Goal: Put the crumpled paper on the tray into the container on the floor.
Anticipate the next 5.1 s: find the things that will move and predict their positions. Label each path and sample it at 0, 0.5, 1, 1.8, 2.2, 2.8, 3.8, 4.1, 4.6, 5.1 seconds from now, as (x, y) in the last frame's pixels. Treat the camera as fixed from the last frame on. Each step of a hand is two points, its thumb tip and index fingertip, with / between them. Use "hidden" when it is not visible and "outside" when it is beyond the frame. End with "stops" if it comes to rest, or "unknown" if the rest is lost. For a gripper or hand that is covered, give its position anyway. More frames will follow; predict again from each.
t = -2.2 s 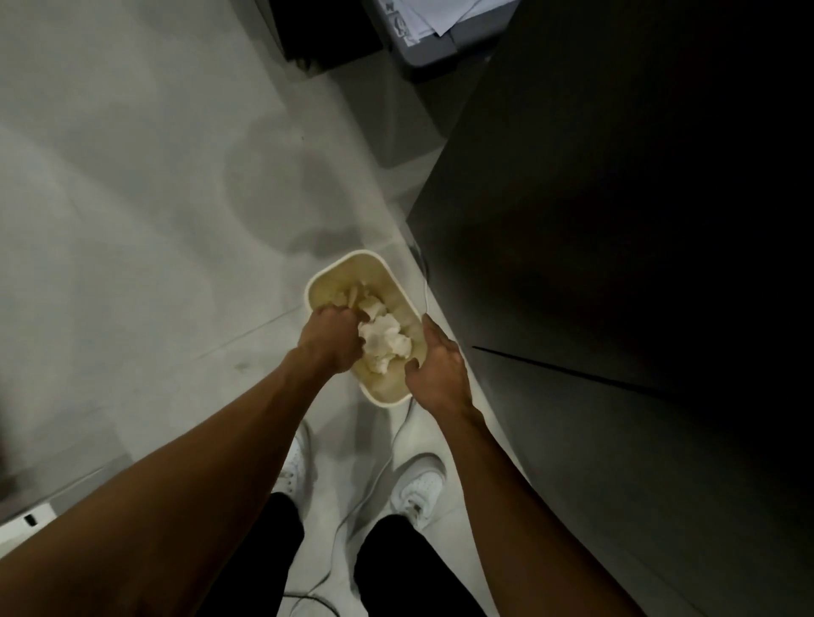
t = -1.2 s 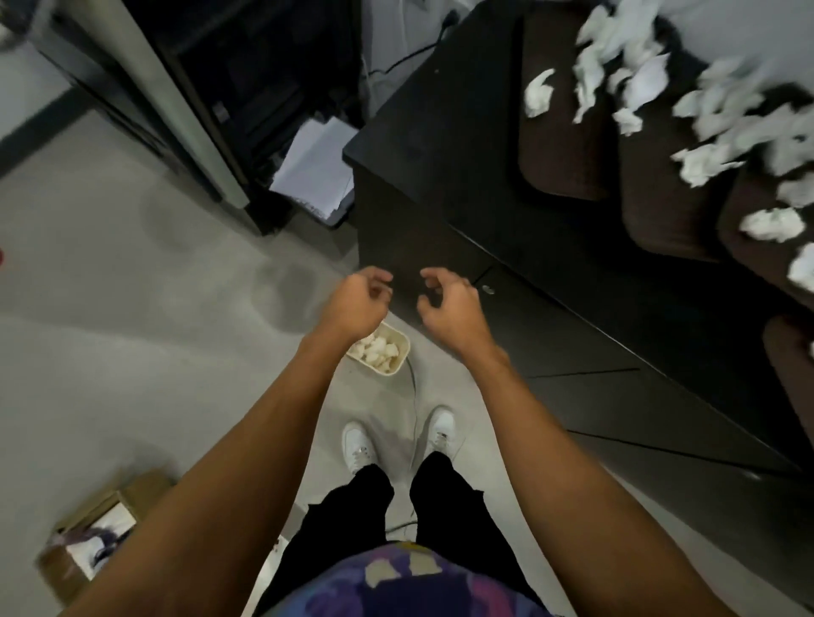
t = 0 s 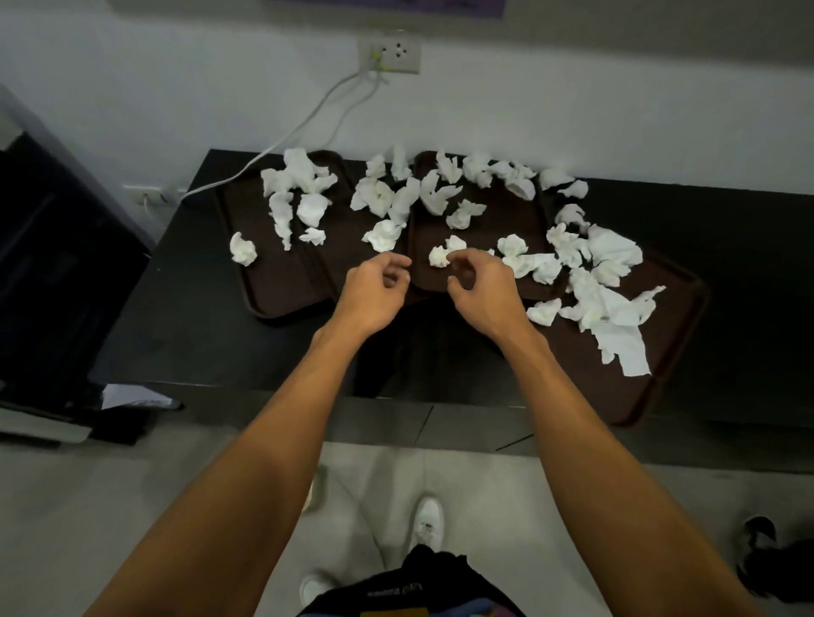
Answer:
small crumpled paper ball: (439, 257) (439, 257) (440, 255) (415, 259) (338, 296) (189, 405) (215, 501) (221, 509) (237, 508) (253, 489)
narrow crumpled paper piece: (516, 265) (479, 270) (474, 268) (468, 269) (391, 292) (252, 384) (257, 464) (255, 472) hidden hidden
left hand: (405, 276)/(409, 264) (442, 256)/(445, 246) (446, 255)/(442, 241) (423, 267)/(414, 259) (346, 307)/(336, 300) (183, 422)/(171, 416) (212, 499)/(208, 499) (219, 509)/(217, 507) (236, 508)/(232, 508) (251, 495)/(242, 490)
right hand: (452, 280)/(451, 259) (481, 277)/(483, 253) (493, 263)/(486, 253) (483, 266)/(477, 256) (396, 296)/(389, 285) (235, 400)/(227, 391) (244, 468)/(241, 464) (241, 478)/(242, 470) (287, 479)/(282, 459) (291, 477)/(284, 467)

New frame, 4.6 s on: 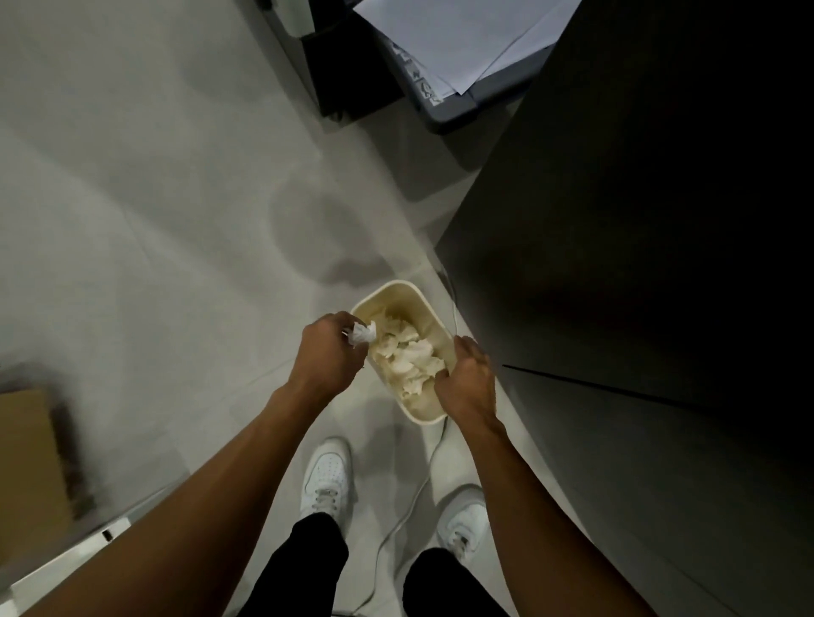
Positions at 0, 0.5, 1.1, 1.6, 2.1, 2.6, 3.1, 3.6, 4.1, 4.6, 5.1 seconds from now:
small crumpled paper ball: (361, 333) (392, 327) hidden hidden hidden hidden hidden hidden hidden hidden hidden
left hand: (367, 343)/(362, 334) (391, 341)/(386, 318) (425, 365)/(432, 342) unknown
right hand: (443, 374)/(457, 340) (450, 379)/(450, 353) (507, 418)/(517, 355) unknown

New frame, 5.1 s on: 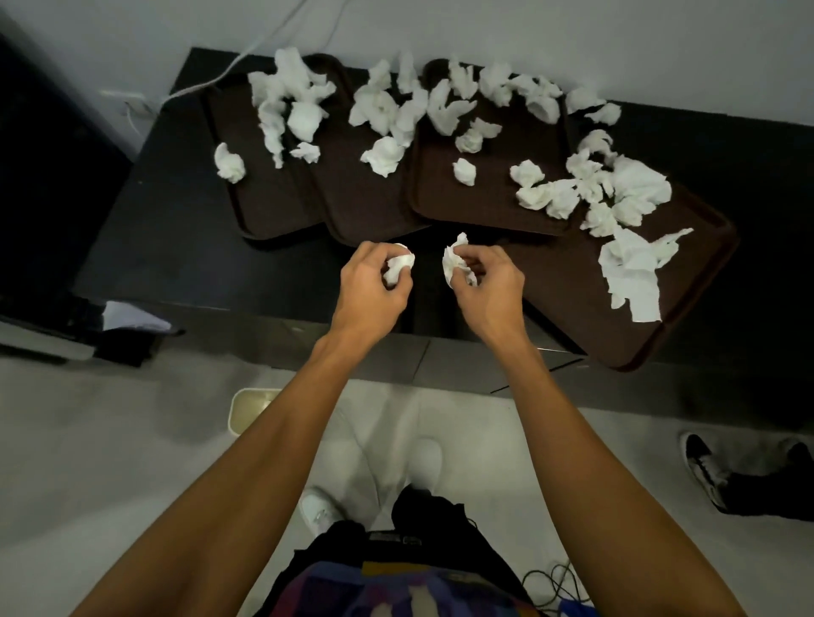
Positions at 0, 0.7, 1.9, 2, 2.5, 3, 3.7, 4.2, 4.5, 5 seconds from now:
crumpled white paper wad: (398, 265) (168, 368) (214, 426) (219, 428) (231, 441) (265, 420) hidden hidden hidden hidden
crumpled white tissue: (457, 260) (208, 359) (236, 388) (236, 393) hidden hidden hidden hidden hidden hidden
left hand: (404, 273)/(407, 258) (140, 384)/(134, 370) (201, 421)/(200, 418) (205, 423)/(204, 420) (219, 433)/(220, 431) (257, 425)/(249, 413) (209, 419)/(212, 411) (184, 379)/(190, 366) (224, 319)/(229, 301) (413, 264)/(420, 243)
right hand: (459, 271)/(456, 254) (195, 372)/(189, 355) (235, 398)/(231, 395) (235, 400)/(232, 396) (275, 410)/(270, 393) (287, 409)/(281, 393) (246, 405)/(242, 391) (218, 364)/(218, 342) (257, 314)/(263, 283) (449, 269)/(460, 241)

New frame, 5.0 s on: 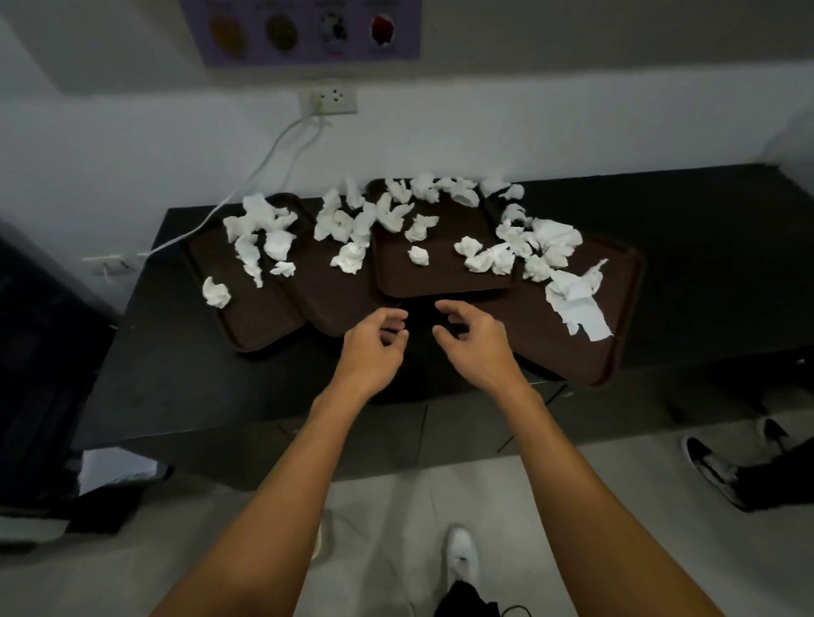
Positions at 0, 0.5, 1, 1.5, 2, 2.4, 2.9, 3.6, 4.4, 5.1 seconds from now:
large wrinkled tissue sheet: (580, 312) (580, 293) (552, 311) (542, 321) (537, 315) (538, 329) (546, 331) (573, 339) (514, 343) (321, 434)
white tissue scrap: hidden hidden hidden hidden hidden (545, 279) (545, 279) (556, 306) (470, 336) (262, 471)
left hand: (406, 331)/(407, 313) (518, 309)/(521, 297) (510, 308)/(513, 298) (521, 319)/(538, 293) (517, 322)/(526, 303) (506, 319)/(513, 304) (525, 288)/(536, 279) (544, 308)/(544, 304) (458, 336)/(468, 327) (264, 466)/(264, 463)
right hand: (436, 328)/(438, 304) (568, 317)/(571, 300) (559, 344)/(546, 337) (549, 345)/(547, 324) (537, 336)/(548, 287) (544, 330)/(545, 317) (553, 331)/(550, 316) (580, 335)/(582, 322) (521, 343)/(513, 324) (318, 437)/(315, 418)

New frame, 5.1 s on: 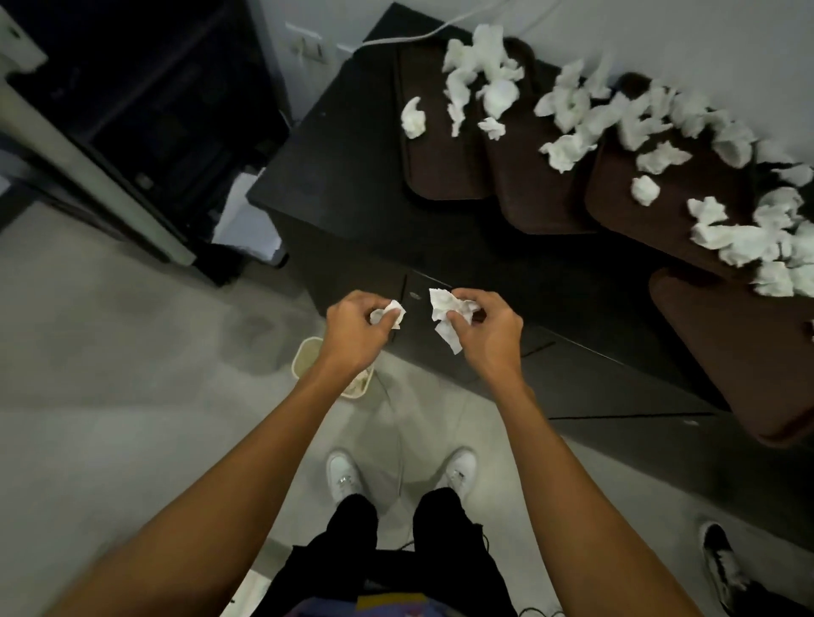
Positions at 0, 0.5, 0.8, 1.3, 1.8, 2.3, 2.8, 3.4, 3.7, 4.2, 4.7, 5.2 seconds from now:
large wrinkled tissue sheet: (449, 312) (338, 327) (333, 330) (320, 346) hidden hidden hidden hidden hidden hidden hidden hidden
white tissue scrap: (390, 313) (280, 344) (284, 349) (281, 361) (282, 371) (319, 361) hidden hidden hidden hidden hidden hidden
left hand: (396, 310)/(394, 306) (280, 341)/(280, 336) (281, 344)/(276, 339) (282, 358)/(280, 356) (285, 366)/(284, 364) (318, 368)/(312, 357) (297, 363)/(303, 359) (332, 289)/(341, 282) (414, 259)/(424, 251) (610, 251)/(619, 241) (767, 276)/(777, 269) (787, 284)/(798, 278)
right hand: (452, 313)/(456, 294) (342, 334)/(339, 321) (341, 336)/(337, 327) (327, 347)/(321, 341) (344, 367)/(345, 351) (352, 369)/(350, 353) (337, 360)/(336, 346) (373, 302)/(375, 281) (454, 279)/(462, 252) (650, 271)/(662, 249) (809, 303)/outside (809, 335)/outside

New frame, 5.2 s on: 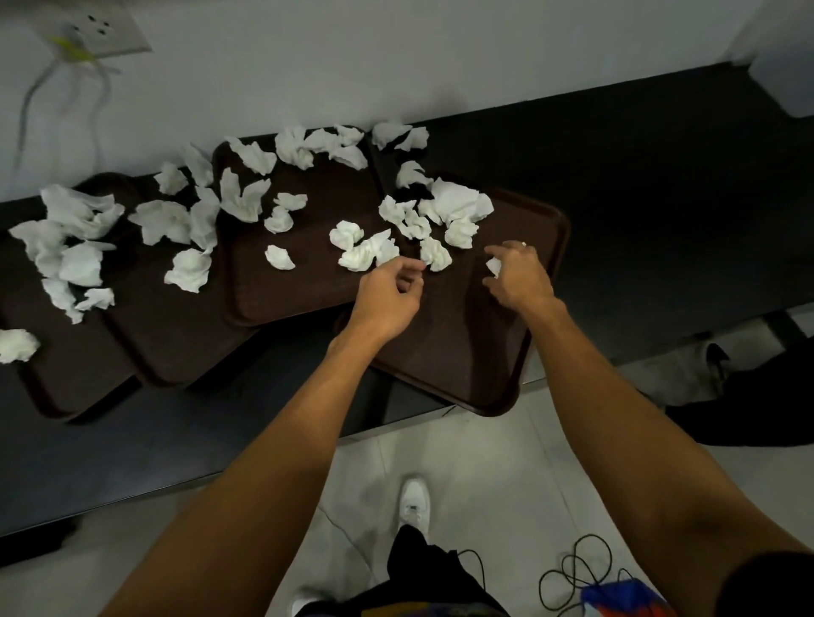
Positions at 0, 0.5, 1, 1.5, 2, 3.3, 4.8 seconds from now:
twisted paper piece: (495, 265) (488, 283) (503, 298) (473, 304) (310, 384) (53, 593) hidden
crumpled white paper ball: (435, 254) (437, 253) (448, 265) (411, 283) (263, 377) (43, 613) (193, 558)
left hand: (417, 281)/(424, 267) (436, 255)/(441, 233) (447, 267)/(450, 254) (415, 296)/(408, 281) (245, 402)/(236, 382) outside (185, 565)/(178, 561)
right hand: (489, 284)/(490, 251) (479, 288)/(478, 275) (488, 300)/(489, 288) (451, 302)/(458, 294) (295, 383)/(299, 369) (55, 593)/(42, 587) (240, 527)/(232, 511)

